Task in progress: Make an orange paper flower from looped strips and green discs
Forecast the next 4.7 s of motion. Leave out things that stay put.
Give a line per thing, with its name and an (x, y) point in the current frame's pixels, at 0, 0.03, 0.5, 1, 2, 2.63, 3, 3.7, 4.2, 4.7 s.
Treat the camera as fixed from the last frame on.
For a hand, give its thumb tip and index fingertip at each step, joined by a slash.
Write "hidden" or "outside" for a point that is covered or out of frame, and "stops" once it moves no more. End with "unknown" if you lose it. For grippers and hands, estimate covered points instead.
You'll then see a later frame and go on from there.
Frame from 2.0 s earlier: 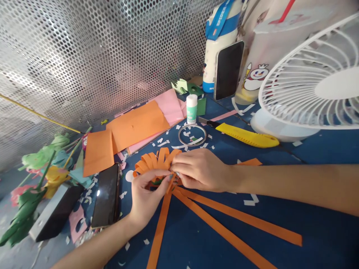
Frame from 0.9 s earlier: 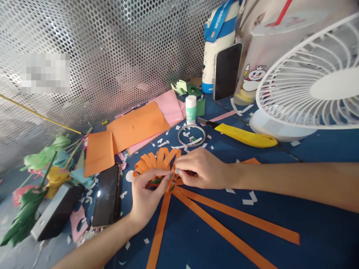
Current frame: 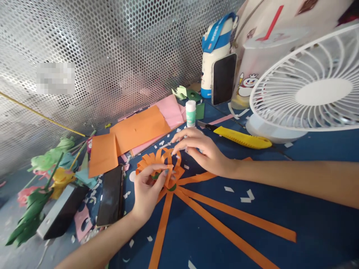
left hand: (165, 169)/(168, 169) (165, 169)/(167, 169) (164, 174)/(166, 173) (164, 180)/(167, 179) (158, 173)/(160, 155) (167, 175)/(172, 160) (169, 175)/(173, 160) (169, 177)/(176, 161) (177, 178)/(176, 159) (173, 175)/(173, 158)
right hand: (185, 146)/(173, 155) (185, 147)/(174, 157) (170, 165)/(165, 172) (173, 179)/(173, 185) (188, 152)/(187, 157) (177, 171)/(186, 172) (176, 173)/(183, 172) (178, 171)/(183, 170) (177, 173)/(183, 172) (177, 170)/(184, 172)

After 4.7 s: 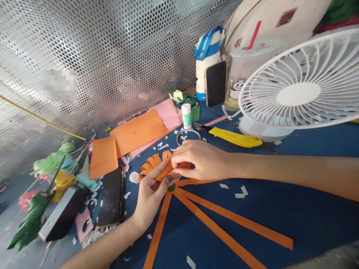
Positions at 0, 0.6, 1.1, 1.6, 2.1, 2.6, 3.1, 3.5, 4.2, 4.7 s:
left hand: (171, 173)/(170, 158) (168, 173)/(167, 156) (167, 173)/(166, 154) (165, 172)/(165, 157) (161, 171)/(163, 158) (168, 171)/(167, 155) (165, 173)/(173, 163) (160, 173)/(168, 161) (165, 176)/(171, 162) (172, 176)/(174, 161)
right hand: (174, 169)/(181, 171) (174, 169)/(182, 172) (175, 170)/(183, 174) (173, 163)/(184, 165) (177, 138)/(176, 143) (183, 143)/(184, 148) (229, 167)/(232, 171) (214, 179)/(206, 194) (184, 177)/(190, 179) (187, 176)/(194, 179)

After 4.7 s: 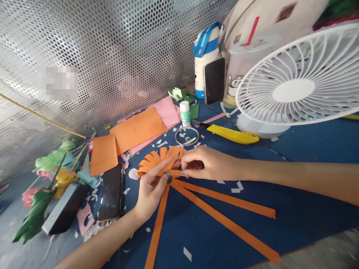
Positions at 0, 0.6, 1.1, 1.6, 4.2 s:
orange paper strip flower: (167, 174) (168, 174) (168, 173) (167, 175) (165, 182)
left hand: (170, 172)/(172, 157) (170, 171)/(174, 159) (165, 168)/(164, 153) (166, 167)/(167, 156) unknown
right hand: (185, 172)/(191, 175) (185, 171)/(192, 174) (184, 161)/(187, 168) (188, 153)/(189, 163) (195, 135)/(193, 136)

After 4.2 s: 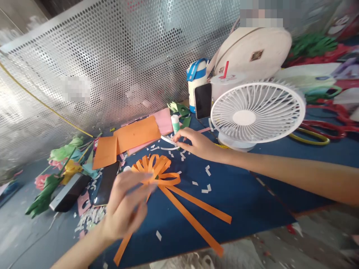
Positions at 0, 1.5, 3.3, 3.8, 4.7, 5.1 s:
thin, nearly empty tape roll: (170, 143) (185, 148) (301, 143) (276, 144) stops
right hand: (177, 143)/(177, 143) (189, 160)/(180, 143) (293, 154)/(283, 149) unknown

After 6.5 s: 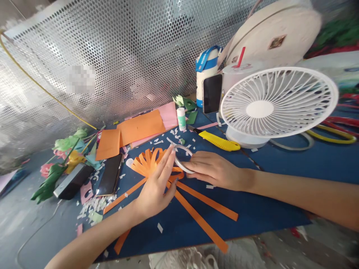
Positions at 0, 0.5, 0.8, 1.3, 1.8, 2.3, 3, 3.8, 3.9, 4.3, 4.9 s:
white tape roll: (186, 159) (189, 149) (190, 149) (189, 155) (187, 164) (192, 164) (189, 166) (189, 164) (189, 164) (194, 147) (187, 160)
left hand: (174, 179)/(179, 153) (178, 186)/(191, 163) (180, 188)/(192, 164) (180, 187)/(190, 166) (171, 176)/(175, 169) (176, 177)/(176, 161) (168, 169)/(176, 170) (171, 170)/(175, 173) (172, 170)/(175, 172) (167, 169)/(177, 157) (176, 174)/(181, 149)
right hand: (189, 174)/(175, 165) (191, 163)/(178, 154) (190, 162)/(180, 154) (190, 168)/(179, 156) (190, 178)/(176, 162) (192, 174)/(186, 175) (191, 177)/(184, 175) (190, 174)/(183, 176) (191, 174)/(185, 176) (197, 156)/(184, 156) (191, 175)/(184, 179)

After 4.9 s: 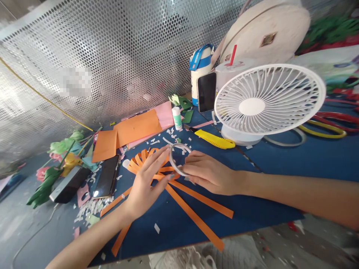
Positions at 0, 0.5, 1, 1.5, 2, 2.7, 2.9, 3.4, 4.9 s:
white tape roll: (181, 159) (181, 165) (182, 166) (183, 156) (177, 162) (177, 163) (177, 163) (177, 166) (183, 164)
left hand: (170, 174)/(174, 149) (169, 172)/(175, 155) (164, 169)/(177, 159) (155, 156)/(166, 150) (176, 176)/(171, 154) (170, 167)/(169, 159) (171, 168)/(167, 156) (177, 182)/(173, 152) (170, 173)/(183, 171)
right hand: (186, 175)/(180, 178) (184, 180)/(181, 183) (184, 179)/(178, 182) (184, 168)/(176, 169) (186, 176)/(177, 179) (186, 176)/(177, 180) (185, 175)/(176, 177) (187, 179)/(178, 185) (195, 188)/(188, 170)

